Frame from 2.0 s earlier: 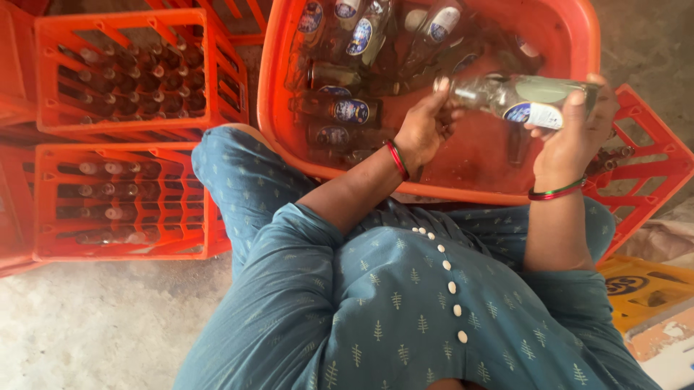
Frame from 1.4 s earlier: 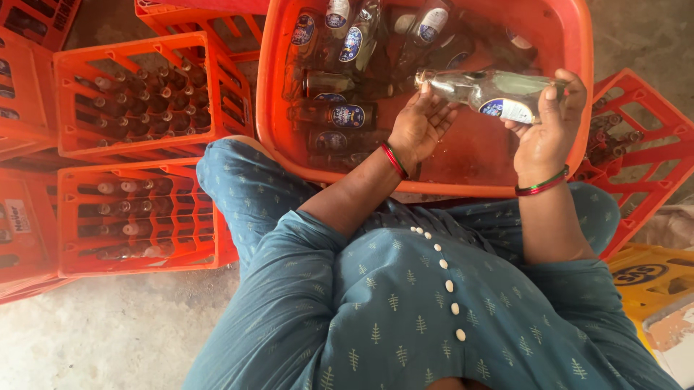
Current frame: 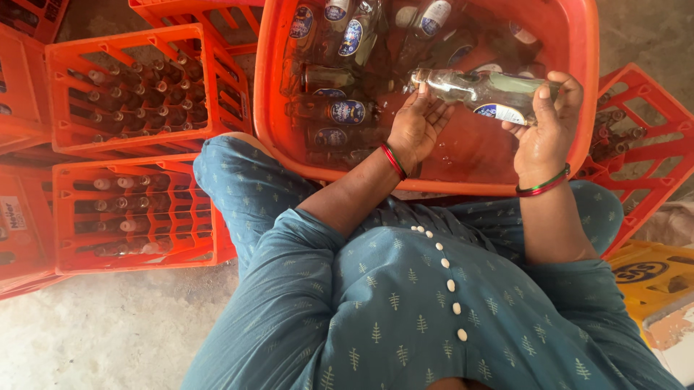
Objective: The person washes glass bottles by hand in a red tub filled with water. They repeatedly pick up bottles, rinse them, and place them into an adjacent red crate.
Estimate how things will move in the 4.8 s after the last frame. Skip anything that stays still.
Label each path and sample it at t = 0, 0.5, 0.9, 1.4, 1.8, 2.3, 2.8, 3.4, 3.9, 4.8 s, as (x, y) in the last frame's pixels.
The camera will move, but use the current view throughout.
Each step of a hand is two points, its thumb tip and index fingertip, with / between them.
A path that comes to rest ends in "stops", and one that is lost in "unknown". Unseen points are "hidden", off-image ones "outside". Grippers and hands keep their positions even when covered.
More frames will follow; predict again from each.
clear glass bottle with blue and white label: (490, 94) (490, 96) (496, 97) (500, 98) (501, 100) (501, 100) (492, 97) (610, 113) (637, 134) (660, 152)
left hand: (422, 87)/(433, 91) (422, 87)/(436, 92) (427, 90)/(437, 102) (431, 98)/(442, 106) (433, 102)/(447, 109) (432, 104)/(445, 114) (460, 98)/(470, 100) (555, 157)/(589, 68) (529, 107)/(537, 86) (514, 97)/(519, 87)
right hand: (544, 88)/(555, 75) (542, 87)/(556, 72) (541, 88)/(558, 75) (538, 89)/(560, 75) (535, 92)/(557, 74) (531, 91)/(553, 74) (511, 98)/(538, 86) (634, 105)/(637, 94) unknown

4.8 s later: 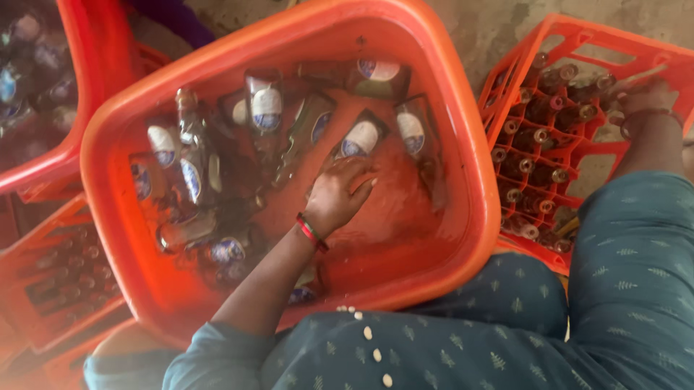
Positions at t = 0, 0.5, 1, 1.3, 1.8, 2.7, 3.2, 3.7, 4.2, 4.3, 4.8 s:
clear glass bottle with blue and white label: (627, 108) (611, 135) hidden hidden hidden hidden hidden hidden hidden hidden hidden
clear glass bottle with blue and white label: (419, 143) (419, 143) (408, 168) (367, 146) (370, 192) (359, 192) (368, 196) (368, 198) (373, 206) (378, 197) (352, 210)
left hand: (376, 183)/(376, 169) (442, 229)/(454, 216) (424, 185)/(428, 177) (353, 146)/(334, 123) (266, 187)/(277, 176) (284, 183)/(305, 178) (283, 188)/(304, 183) (293, 203)/(302, 194) (288, 208)/(304, 191) (298, 205)/(308, 192) (282, 219)/(301, 206)
right hand: (622, 89)/(632, 83) outside (624, 190)/(641, 164) (432, 167)/(436, 151) (359, 200)/(341, 200) (417, 173)/(393, 192) (411, 182)/(386, 191) (421, 181)/(395, 201) (416, 188)/(397, 201) (415, 189)/(396, 204) (365, 233)/(373, 214)

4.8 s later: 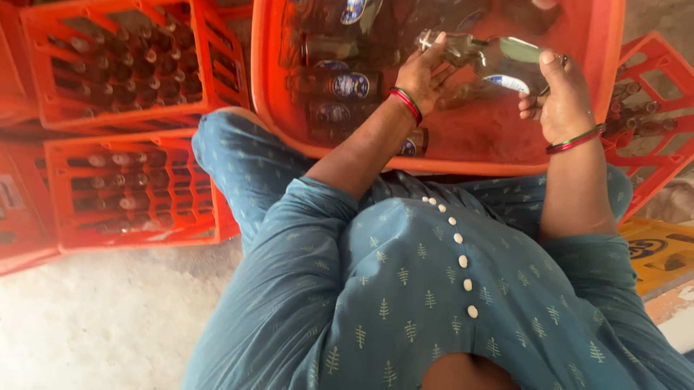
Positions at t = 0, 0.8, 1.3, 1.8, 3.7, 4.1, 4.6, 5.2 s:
clear glass bottle with blue and white label: (494, 62) (496, 60) (506, 59) (521, 59) outside outside (670, 138) hidden
left hand: (441, 37)/(444, 43) (433, 40)/(440, 47) (433, 48)/(443, 65) (437, 51)/(450, 73) (515, 51)/(509, 27) (448, 98)/(447, 89) (444, 100)/(443, 91) (376, 114)/(396, 92)
right hand: (551, 52)/(537, 56) (548, 49)/(540, 51) (562, 42)/(557, 48) (556, 55)/(573, 37) outside (691, 115)/outside (673, 122)/outside (627, 188)/(646, 170)

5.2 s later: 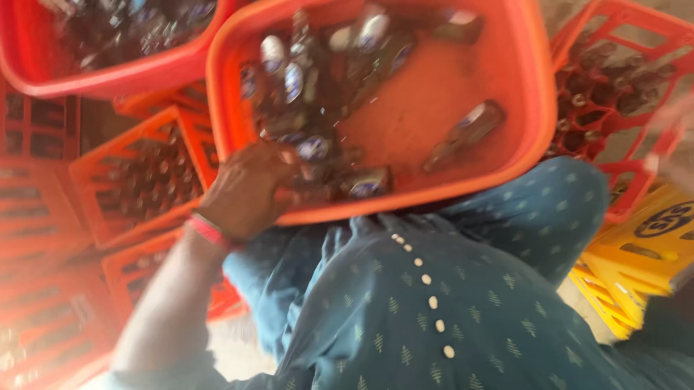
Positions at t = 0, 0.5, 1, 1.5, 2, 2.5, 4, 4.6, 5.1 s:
clear glass bottle with blue and white label: (358, 184) (358, 184) (358, 184) (354, 190) (372, 160) (401, 102) (414, 99) (427, 99) (433, 96)
left hand: (296, 196)/(308, 172) outside outside (265, 326)/(263, 324) (337, 158)/(329, 132) (344, 79)/(344, 73) (373, 77)/(363, 53) (379, 78)/(370, 53) (393, 70)/(386, 62)
right hand: (600, 178)/(611, 157) (533, 264)/(536, 245) (505, 233)/(501, 213) (381, 193)/(376, 168) (411, 164)/(396, 145) (447, 85)/(434, 94) (477, 66)/(455, 80) (483, 65)/(455, 81) (483, 73)/(450, 84)

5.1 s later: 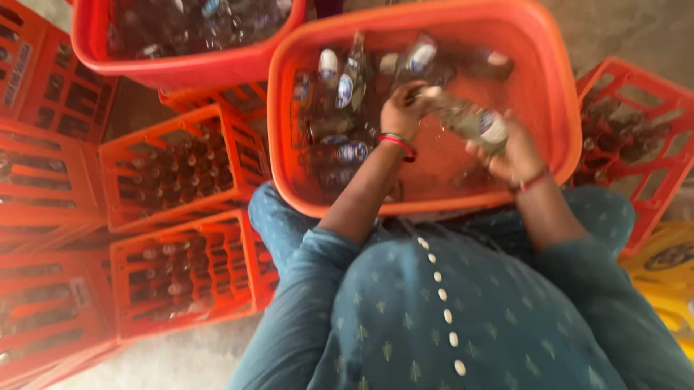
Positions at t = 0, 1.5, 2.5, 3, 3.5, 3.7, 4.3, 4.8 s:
clear glass bottle with blue and white label: (466, 119) (463, 110) (478, 106) (478, 109) (470, 110) (467, 111) (464, 102) (477, 109)
left hand: (432, 94)/(426, 87) (407, 112)/(406, 101) (389, 168)/(389, 152) (395, 162)/(395, 148) (411, 100)/(425, 115) (410, 100)/(417, 120) (426, 109)/(414, 106) (418, 118)/(418, 118)
right hand: (511, 106)/(480, 113) (481, 133)/(501, 106) (501, 132)/(521, 105) (499, 132)/(520, 107) (487, 134)/(506, 105) (484, 134)/(505, 96) (481, 133)/(514, 92) (496, 134)/(523, 89)

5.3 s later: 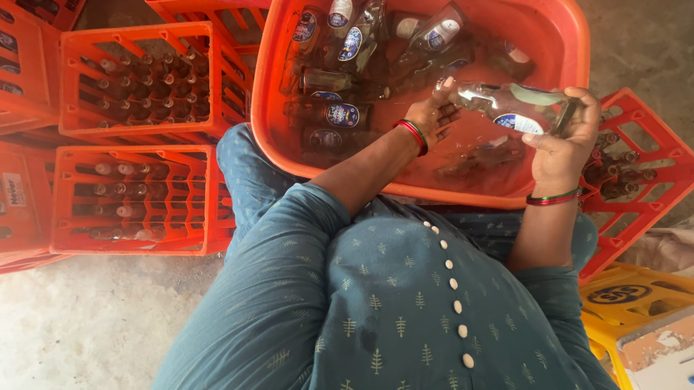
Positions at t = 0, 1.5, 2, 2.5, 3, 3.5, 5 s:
clear glass bottle with blue and white label: (512, 107) (474, 114) (469, 116) (465, 118) (467, 120) (485, 112) (514, 95)
left hand: (450, 79)/(455, 100) (440, 99)/(436, 101) (439, 108)/(434, 105) (442, 108)/(433, 109) (441, 109)/(435, 106) (431, 85)/(437, 94) (446, 73)/(454, 80)
right hand: (527, 136)/(571, 92) (501, 138)/(504, 99) (500, 144)/(501, 114) (503, 135)/(500, 107) (497, 142)/(500, 110) (510, 138)/(518, 97) (541, 123)/(557, 86)

